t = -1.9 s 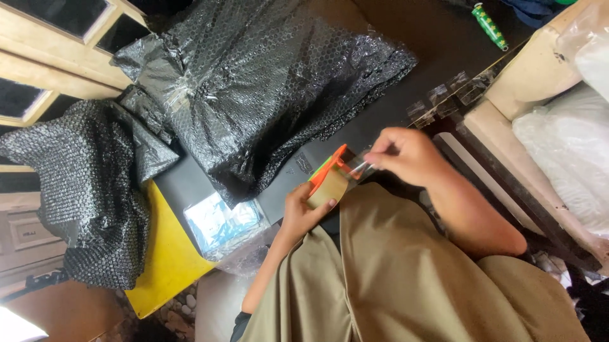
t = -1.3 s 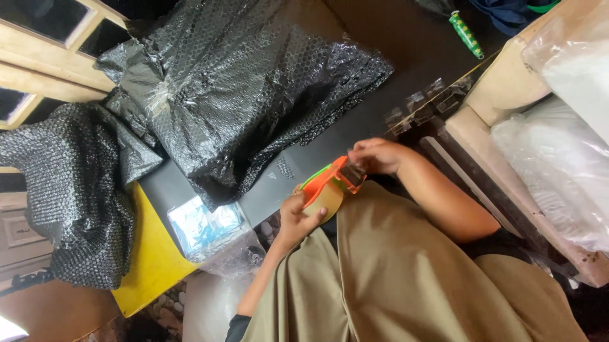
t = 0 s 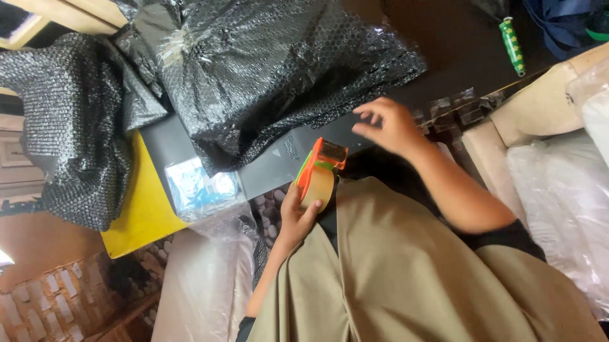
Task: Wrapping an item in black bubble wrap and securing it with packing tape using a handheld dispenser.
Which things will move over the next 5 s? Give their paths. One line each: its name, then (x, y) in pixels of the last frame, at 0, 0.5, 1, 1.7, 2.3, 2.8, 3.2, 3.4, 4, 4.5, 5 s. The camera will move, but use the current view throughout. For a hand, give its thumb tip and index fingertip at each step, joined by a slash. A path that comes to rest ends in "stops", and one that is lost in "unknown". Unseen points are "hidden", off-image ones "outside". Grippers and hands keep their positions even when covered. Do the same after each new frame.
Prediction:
orange tape dispenser with tape roll: (318, 177) (302, 176) (298, 184) (310, 184) (307, 181) (301, 175) (295, 171) (300, 164) (300, 165) (291, 171) (296, 181)
clear tape strip: hidden hidden (325, 178) (354, 157) (343, 168) (363, 143) (372, 141) (370, 141) (364, 140) stops
clear tape strip: hidden hidden hidden hidden hidden hidden hidden hidden hidden (316, 161) (354, 148)
left hand: (323, 200)/(311, 196) (311, 199)/(290, 199) (302, 207)/(286, 201) (304, 199)/(290, 201) (309, 201)/(294, 202) (298, 193)/(282, 197) (292, 188)/(281, 192) (297, 183)/(286, 185) (299, 182)/(286, 188) (293, 195)/(278, 191) (290, 198)/(279, 199)
right hand: (354, 129)/(357, 113) (326, 162)/(332, 161) (328, 174)/(335, 174) (364, 144)/(370, 149) (339, 169)/(342, 169) (364, 141)/(369, 137) (365, 130)/(373, 102) (341, 133)/(346, 119) (317, 155)/(325, 153) (318, 159)/(326, 161) (364, 140)/(372, 143)

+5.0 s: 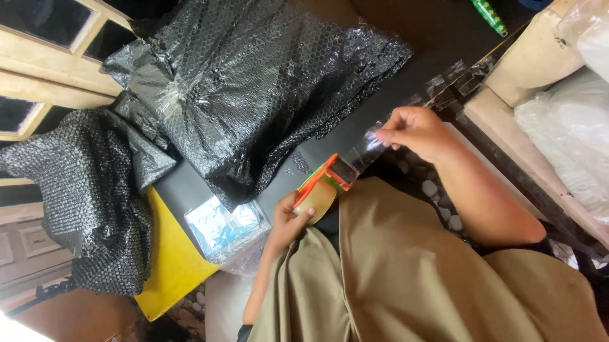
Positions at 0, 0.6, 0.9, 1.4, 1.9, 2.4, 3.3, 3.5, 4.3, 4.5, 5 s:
orange tape dispenser with tape roll: (322, 190) (322, 196) (318, 203) (297, 218) (285, 226) (180, 237) (206, 230) stops
large parcel in black bubble wrap: (257, 87) (257, 87) (257, 87) (257, 87) (257, 87) (257, 87) (257, 87) (264, 80) (266, 68) stops
clear tape strip: (366, 147) (348, 156) (345, 178) (360, 163) (363, 143) (369, 148) stops
left hand: (319, 208)/(308, 212) (316, 213)/(309, 216) (319, 218)/(306, 225) (294, 237)/(283, 249) (280, 243)/(274, 246) (200, 221)/(194, 235) (312, 149)/(306, 133) (317, 142)/(308, 124) (304, 134)/(300, 120) (298, 130)/(297, 123) (304, 126)/(299, 119)
right hand: (377, 135)/(386, 136) (349, 143)/(358, 147) (335, 178)/(341, 179) (355, 166)/(355, 160) (361, 145)/(361, 112) (386, 214)/(386, 212) (330, 117)/(319, 117) (320, 115)/(315, 103) (314, 104)/(318, 106) (315, 116)/(317, 110) (319, 103)/(306, 100)

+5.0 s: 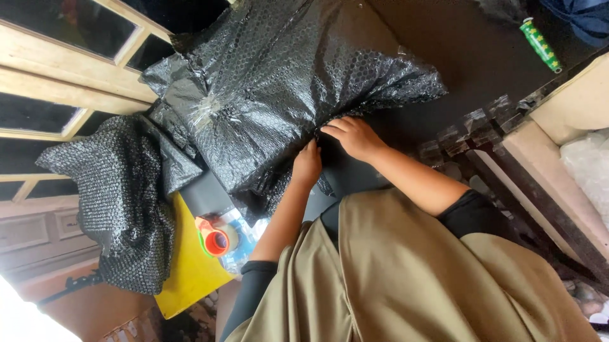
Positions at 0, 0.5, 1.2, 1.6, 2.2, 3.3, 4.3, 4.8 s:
large parcel in black bubble wrap: (287, 90) (289, 90) (295, 86) (293, 90) (284, 88) (276, 87) (283, 82) (271, 88)
clear tape strip: hidden (529, 107) (542, 104) (508, 111) (320, 126) (310, 128) hidden hidden
left hand: (319, 149)/(315, 142) (321, 129)/(320, 128) (318, 132)/(321, 125) (322, 129)/(322, 129) (317, 132)/(316, 129) (318, 131)/(305, 139) (244, 204)/(237, 206) (249, 203)/(243, 199)
right hand: (335, 131)/(322, 127) (337, 133)/(324, 125) (529, 104)/(551, 100) (519, 113)/(523, 117) (336, 148)/(336, 142) (321, 136)/(317, 132) (308, 142)/(296, 120) (266, 179)/(256, 175)

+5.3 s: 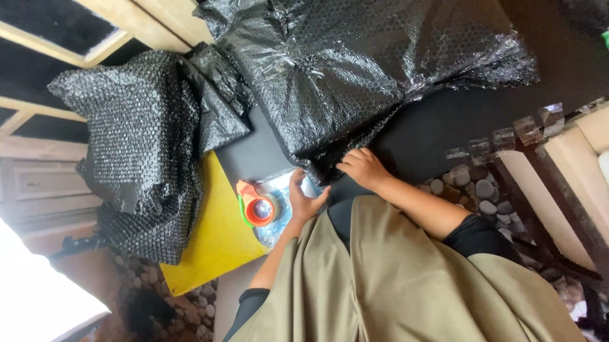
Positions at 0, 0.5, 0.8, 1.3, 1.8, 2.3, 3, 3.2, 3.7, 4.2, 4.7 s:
clear tape strip: (552, 118) (552, 118) (552, 118) (552, 118) (552, 118) (552, 118) (552, 118) (551, 129) (497, 113) (317, 150) (313, 143)
left hand: (330, 188)/(304, 174) (320, 169)/(324, 155) (313, 167)/(319, 153) (312, 168)/(315, 163) (306, 154)/(308, 152) (311, 149)/(304, 148) (313, 152)/(307, 150) (313, 152)/(306, 150) stops
right hand: (337, 165)/(339, 167) (328, 163)/(336, 167) (333, 160)/(334, 157) (339, 139)/(335, 140) (334, 137)/(341, 134) (348, 142)/(350, 140) (578, 151)/(582, 157) (591, 137)/(564, 145) (523, 120)/(527, 119) (332, 161)/(332, 153) (325, 143)/(318, 133)

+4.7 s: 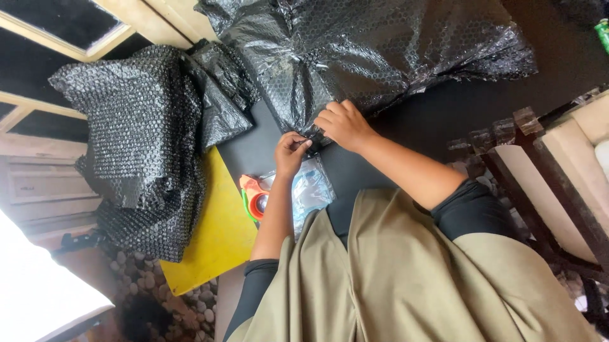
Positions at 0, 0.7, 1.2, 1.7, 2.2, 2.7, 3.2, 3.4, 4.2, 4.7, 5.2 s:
large parcel in black bubble wrap: (362, 46) (368, 50) (365, 47) (365, 47) (359, 46) (366, 49) (371, 45) (369, 45) (375, 43) (366, 44) (376, 42)
left hand: (311, 144)/(304, 143) (312, 146)/(304, 144) (291, 146)/(287, 145) (396, 124)/(411, 89) (351, 129)/(360, 96) (450, 126)/(469, 100) (475, 112)/(476, 112) (487, 99)/(484, 103) (496, 99)/(501, 95) (485, 83)/(483, 67) (486, 83)/(482, 73)
right hand: (327, 133)/(320, 123) (322, 131)/(315, 128) (351, 134)/(348, 122) (523, 115)/(522, 107) (536, 103)/(552, 88) (500, 113)/(506, 101) (489, 116)/(482, 93) (472, 131)/(467, 103) (478, 84)/(500, 78) (477, 80)/(497, 74) (583, 132)/(576, 137)

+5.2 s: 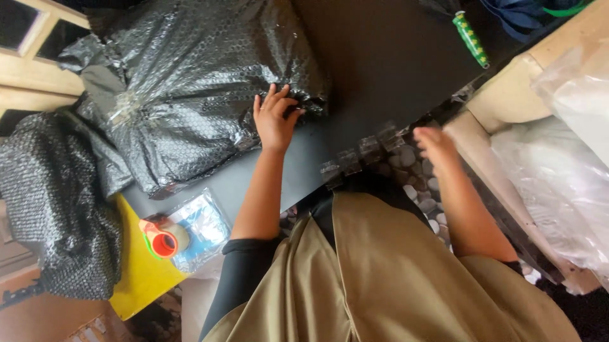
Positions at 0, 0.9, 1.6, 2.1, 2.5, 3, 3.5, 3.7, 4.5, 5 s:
large parcel in black bubble wrap: (211, 87) (210, 91) (205, 89) (208, 87) (211, 85) (201, 87) (192, 135) (189, 141) (247, 73) (241, 79)
clear tape strip: (390, 137) (314, 115) (304, 100) (307, 107) hidden hidden hidden hidden hidden hidden
left hand: (306, 111)/(295, 105) (306, 111)/(297, 107) (306, 112)/(294, 108) (303, 114)/(295, 107) (262, 158)/(261, 152) (263, 175)/(267, 172) (243, 200)/(236, 214) (239, 207)/(230, 218) (144, 202)/(167, 184) (185, 193)/(194, 195)
right hand: (418, 130)/(421, 132) (323, 126)/(327, 118) (311, 107)/(308, 82) (312, 107)/(305, 94) (310, 118)/(304, 96) (307, 91)/(316, 90) (269, 72)/(268, 46) (255, 89)/(274, 77) (282, 192)/(276, 173) (304, 131)/(308, 122)

